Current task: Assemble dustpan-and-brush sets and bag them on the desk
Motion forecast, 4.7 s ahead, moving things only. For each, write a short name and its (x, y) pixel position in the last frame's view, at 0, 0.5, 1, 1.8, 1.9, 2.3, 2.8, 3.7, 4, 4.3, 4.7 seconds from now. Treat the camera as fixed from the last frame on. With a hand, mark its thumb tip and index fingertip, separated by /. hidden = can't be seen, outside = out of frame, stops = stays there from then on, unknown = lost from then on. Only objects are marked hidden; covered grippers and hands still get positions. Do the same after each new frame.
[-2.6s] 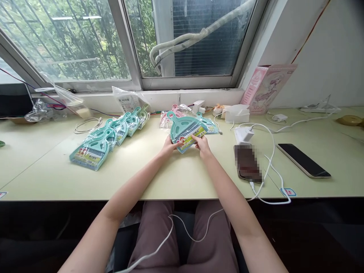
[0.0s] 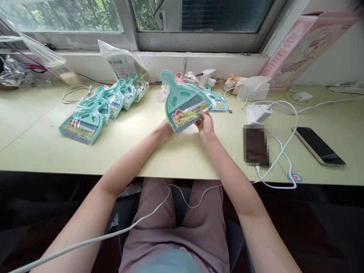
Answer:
teal dustpan-and-brush set in clear bag: (185, 106) (205, 105) (209, 103) (192, 102) (192, 103) (191, 106) (192, 105) (192, 107) (190, 108) (190, 107) (188, 105)
right hand: (197, 109)/(197, 110) (214, 111)/(213, 112) (217, 111)/(218, 113) (203, 107)/(206, 107) (203, 108)/(205, 107) (203, 108)/(204, 109) (203, 109)/(204, 110) (203, 112)/(203, 112) (203, 111)/(204, 112) (203, 113)/(203, 113) (209, 109)/(206, 109)

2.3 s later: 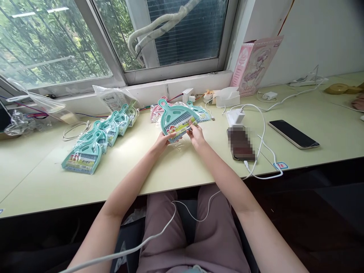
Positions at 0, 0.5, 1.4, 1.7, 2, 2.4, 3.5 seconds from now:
teal dustpan-and-brush set in clear bag: (177, 121) (178, 121) (179, 122) (177, 123) (177, 122) (175, 121) (163, 124)
left hand: (178, 133)/(177, 128) (178, 134)/(177, 129) (179, 136)/(177, 130) (178, 135)/(177, 130) (177, 135)/(176, 130) (174, 133)/(174, 129) (158, 132)/(159, 128)
right hand: (188, 121)/(190, 122) (188, 122)/(190, 123) (189, 124)/(190, 124) (189, 124)/(190, 124) (189, 125)/(190, 125) (194, 121)/(191, 121) (184, 126)/(179, 121)

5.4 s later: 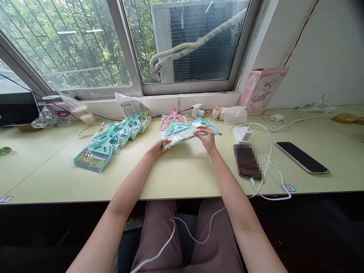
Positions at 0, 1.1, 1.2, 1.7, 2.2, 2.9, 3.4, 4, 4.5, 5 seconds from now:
teal dustpan-and-brush set in clear bag: (179, 134) (190, 138) (189, 138) (190, 136) (193, 134) (183, 133) (183, 133) (182, 133) (177, 135) (153, 130)
left hand: (172, 141)/(173, 138) (183, 147)/(184, 146) (183, 148)/(183, 147) (184, 144)/(186, 134) (188, 157)/(184, 130) (171, 134)/(172, 136) (179, 138)/(172, 135) (174, 139)/(172, 139) (168, 137)/(167, 136) (144, 134)/(144, 134)
right hand: (194, 131)/(195, 133) (204, 131)/(213, 125) (201, 133)/(204, 131) (203, 132)/(206, 134) (207, 128)/(208, 133) (187, 139)/(195, 131) unknown

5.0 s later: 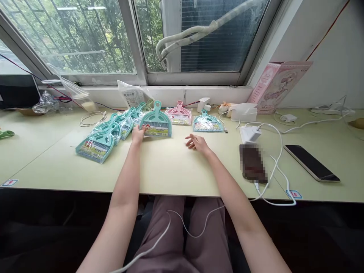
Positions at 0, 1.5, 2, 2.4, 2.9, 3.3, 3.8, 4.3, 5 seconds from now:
teal dustpan-and-brush set in clear bag: (156, 123) (150, 130) (152, 131) (158, 122) (158, 122) (161, 120) stops
pink dustpan with brush: (179, 114) (176, 116) (184, 114) (192, 120) (204, 127) (208, 128) (212, 128) (212, 128) (207, 126)
pink dustpan-and-brush set in clear bag: hidden hidden (184, 118) (194, 121) (209, 123) stops
colorful paper label card: hidden (177, 121) (185, 120) (192, 126) (201, 135) (205, 135) (210, 135) (211, 135) (208, 134)
left hand: (147, 127)/(146, 127) (168, 134)/(168, 126) (169, 133)/(169, 126) (169, 123)/(169, 115) (166, 128)/(169, 129) (171, 130)/(173, 132) (165, 129)/(165, 130) (165, 131)/(166, 129) (188, 130)/(184, 124)
right hand: (190, 132)/(186, 139) (183, 118)/(190, 114) (195, 114)/(195, 115) unknown

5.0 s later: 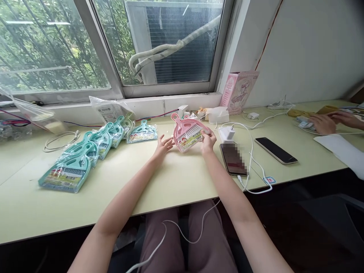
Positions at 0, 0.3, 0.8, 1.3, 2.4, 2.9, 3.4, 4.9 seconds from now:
pink dustpan with brush: (188, 133) (176, 140) (168, 139) (167, 141) (158, 137) (163, 132) (165, 135) (164, 161)
clear plastic bag: (188, 133) (176, 141) (168, 139) (167, 142) (159, 137) (165, 133) (167, 135) (155, 165)
colorful paper label card: (191, 140) (179, 146) (171, 146) (169, 147) (161, 143) (167, 138) (169, 141) (170, 159)
left hand: (172, 139)/(167, 134) (167, 138)/(168, 134) (161, 136)/(162, 133) (160, 137)/(161, 136) (149, 136)/(150, 134) (151, 134)/(154, 133) unknown
right hand: (201, 130)/(206, 127) (187, 134)/(196, 123) (177, 145)/(175, 143) (176, 146)/(176, 148) (172, 147)/(170, 141) (174, 138)/(174, 140) (174, 141)/(175, 145) (172, 155)/(172, 152)

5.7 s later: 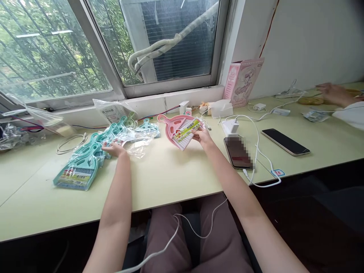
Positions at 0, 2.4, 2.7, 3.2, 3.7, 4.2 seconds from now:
pink dustpan with brush: (182, 130) (165, 138) (171, 138) (183, 137) (179, 135) (182, 139)
clear plastic bag: (135, 144) (136, 152) stops
colorful paper label card: (187, 131) (187, 140) (190, 164) (183, 160) stops
left hand: (116, 141)/(113, 138) (152, 133)/(154, 135) unknown
right hand: (190, 131)/(192, 128) (191, 131)/(191, 134) (186, 152)/(193, 156) (182, 144)/(178, 143) (184, 141)/(179, 136) (186, 142)/(180, 135)

